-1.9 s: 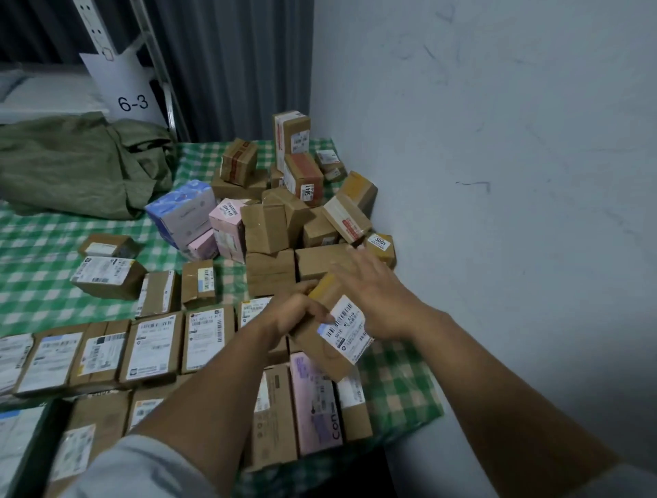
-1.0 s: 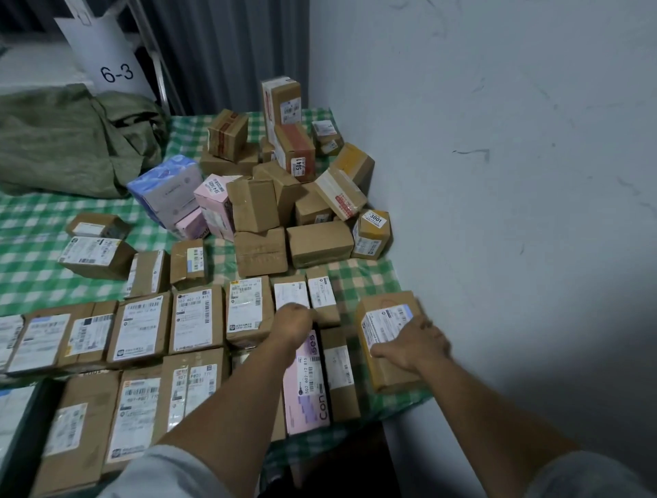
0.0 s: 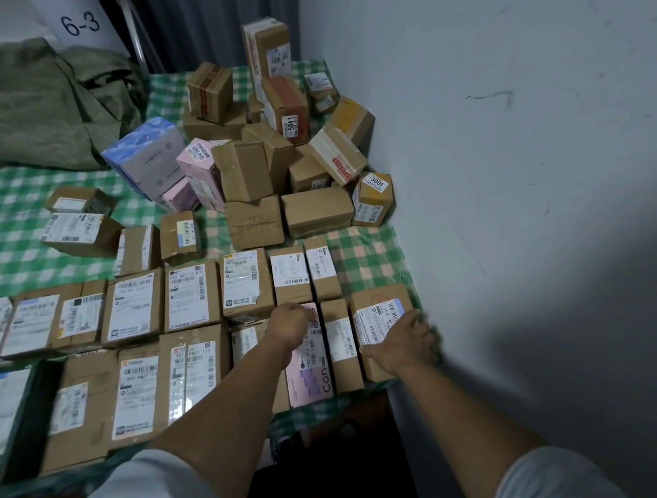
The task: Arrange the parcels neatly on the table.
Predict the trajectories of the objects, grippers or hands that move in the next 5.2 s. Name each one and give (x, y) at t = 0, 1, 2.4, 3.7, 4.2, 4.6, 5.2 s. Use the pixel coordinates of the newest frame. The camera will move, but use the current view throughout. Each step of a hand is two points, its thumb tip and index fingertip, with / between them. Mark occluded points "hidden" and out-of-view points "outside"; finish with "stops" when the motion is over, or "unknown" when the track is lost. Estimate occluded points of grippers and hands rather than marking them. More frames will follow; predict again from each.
small brown parcel with white and red tape: (337, 155) (337, 155) (337, 155) (333, 139) (313, 162) (322, 216) (355, 226)
left hand: (311, 314)/(311, 314) (299, 317)/(299, 317) (249, 225)/(251, 223) (279, 209)/(281, 204) (293, 143)/(299, 171) (309, 198)/(310, 201) (352, 224)/(342, 220)
right hand: (359, 347)/(421, 309) (349, 352)/(406, 312) (315, 229)/(340, 200) (327, 169)/(347, 129) (310, 209)/(308, 160) (309, 237)/(337, 193) (341, 213)/(375, 219)

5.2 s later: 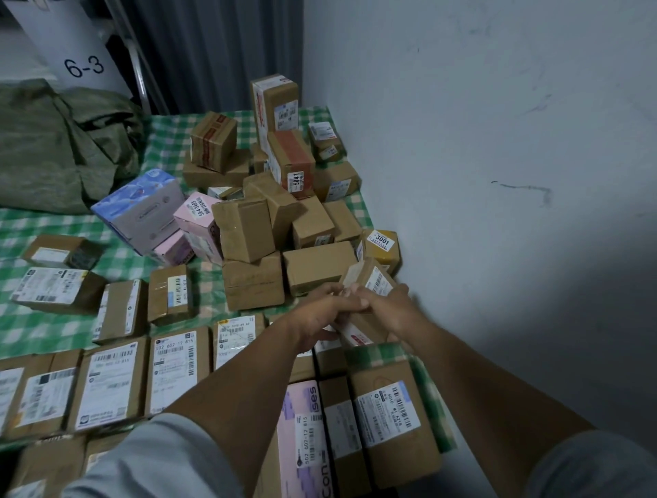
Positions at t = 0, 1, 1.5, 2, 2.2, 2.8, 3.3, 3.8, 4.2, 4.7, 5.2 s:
small brown parcel with white and red tape: (366, 300) (372, 316) (358, 333) (365, 338) stops
small yellow-brown parcel marked 3001: (381, 251) (381, 251) (381, 251) (381, 251) (380, 247) (386, 247) (376, 271) (406, 303) (404, 322) stops
left hand: (366, 303)/(353, 293) (327, 309)/(319, 308) (322, 320)/(318, 315) (319, 293)/(318, 286) (316, 286)/(318, 279) (322, 285)/(323, 278) (356, 272)/(354, 265) (382, 283)/(382, 289) (374, 302)/(380, 294) (370, 307)/(376, 306) (367, 299)/(365, 289)
right hand: (352, 287)/(387, 288) (352, 328)/(383, 319) (341, 340)/(378, 326) (370, 269)/(400, 260) (362, 251)/(406, 246) (378, 244)/(417, 242) (392, 285)/(391, 288) (414, 311)/(410, 319) (412, 335)/(406, 338) (413, 339)/(410, 342) (403, 336)/(405, 340)

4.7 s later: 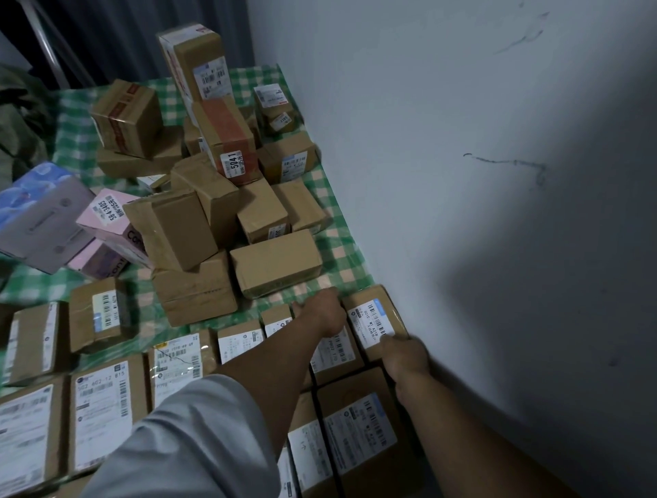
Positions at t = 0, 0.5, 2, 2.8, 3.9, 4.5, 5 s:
small yellow-brown parcel marked 3001: (374, 321) (376, 324) (362, 328) stops
long brown parcel marked 7936: (276, 263) (276, 263) (268, 260) (273, 251) (269, 255) (312, 238) (332, 239)
left hand: (334, 307)/(343, 303) (328, 302)/(326, 288) (240, 287)/(240, 280) (219, 241)/(250, 253) (259, 265)/(252, 250) (260, 242)/(251, 246) (281, 264)/(270, 255)
right hand: (385, 338)/(382, 340) (373, 339)/(376, 341) (286, 278)/(270, 233) (309, 283)/(294, 217) (308, 240)/(331, 223) (307, 263)/(349, 241) (320, 263)/(369, 237)

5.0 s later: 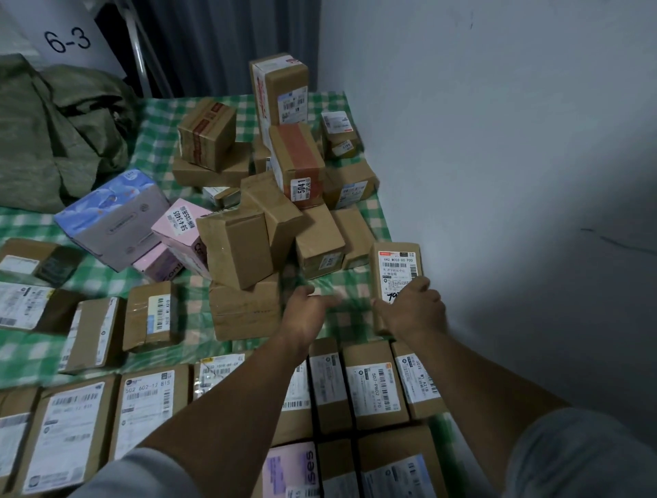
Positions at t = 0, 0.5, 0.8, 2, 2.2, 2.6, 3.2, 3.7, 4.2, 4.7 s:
long brown parcel marked 7936: (397, 282) (393, 291) (390, 290) (381, 326) stops
thick brown parcel with clear tape and yellow-cornered label: (319, 241) (319, 241) (319, 241) (323, 268) (332, 279) (317, 273) (331, 294) (320, 307) (336, 284) (343, 284)
left hand: (339, 299)/(328, 287) (331, 305)/(318, 293) (325, 301)/(316, 291) (293, 292)/(294, 291) (296, 287)/(304, 289) (322, 269)/(328, 283) (320, 295)/(317, 282) (322, 306)/(327, 242) (322, 280)/(327, 292) (331, 279)/(334, 288)
right hand: (374, 300)/(427, 280) (377, 303)/(418, 290) (370, 290)/(390, 272) (327, 243)/(358, 240) (325, 274)/(369, 249) (318, 336)/(326, 278) (374, 273)/(395, 251) (355, 314)/(329, 238) (347, 284)/(351, 294) (360, 280)/(363, 294)

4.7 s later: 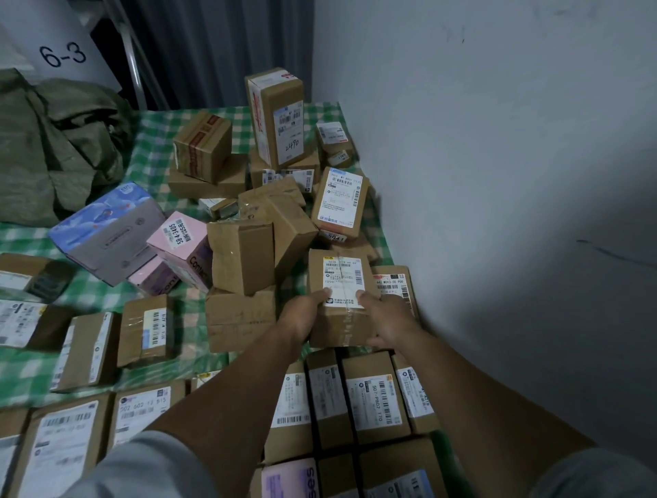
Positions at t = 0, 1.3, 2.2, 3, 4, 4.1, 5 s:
thick brown parcel with clear tape and yellow-cornered label: (342, 296) (344, 309) (343, 299) stops
brown parcel with label marked 2: (242, 256) (242, 256) (242, 256) (242, 256) (237, 248) (230, 245) (238, 329)
left hand: (330, 290)/(333, 300) (322, 323)/(315, 320) (281, 386)/(279, 383) (166, 371)/(161, 367) (229, 285)/(230, 272) (226, 282)/(231, 263) (216, 309)/(229, 305)
right hand: (358, 291)/(362, 305) (378, 330)/(375, 324) (355, 401)/(358, 409) (240, 363)/(245, 371) (236, 272)/(253, 263) (226, 270)/(251, 260) (263, 308)/(262, 308)

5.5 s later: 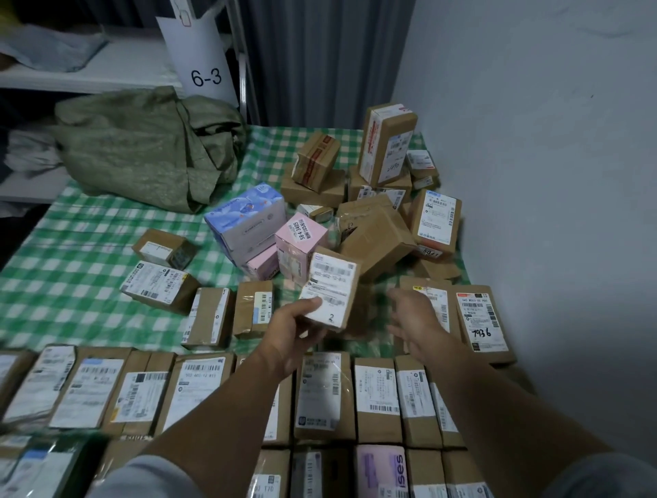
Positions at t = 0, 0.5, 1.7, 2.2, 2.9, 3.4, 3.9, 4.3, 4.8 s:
brown parcel with label marked 2: (332, 289) (303, 283) (172, 294) (160, 298) (140, 304) stops
plain creased brown parcel: (356, 313) (339, 311) (237, 304) (218, 304) stops
pink contact lenses box: (301, 245) (301, 245) (301, 245) (299, 247) (298, 268) (293, 276) (340, 286) (355, 299) (366, 303)
left hand: (317, 304)/(323, 302) (296, 294)/(305, 292) (156, 302)/(164, 312) unknown
right hand: (382, 289)/(380, 294) (348, 308)/(350, 307) (245, 316)/(242, 314) (288, 259)/(313, 232) (294, 265)/(324, 250) (335, 303)/(331, 258) (375, 274)/(371, 272) (389, 296)/(409, 261) (356, 312)/(374, 285)

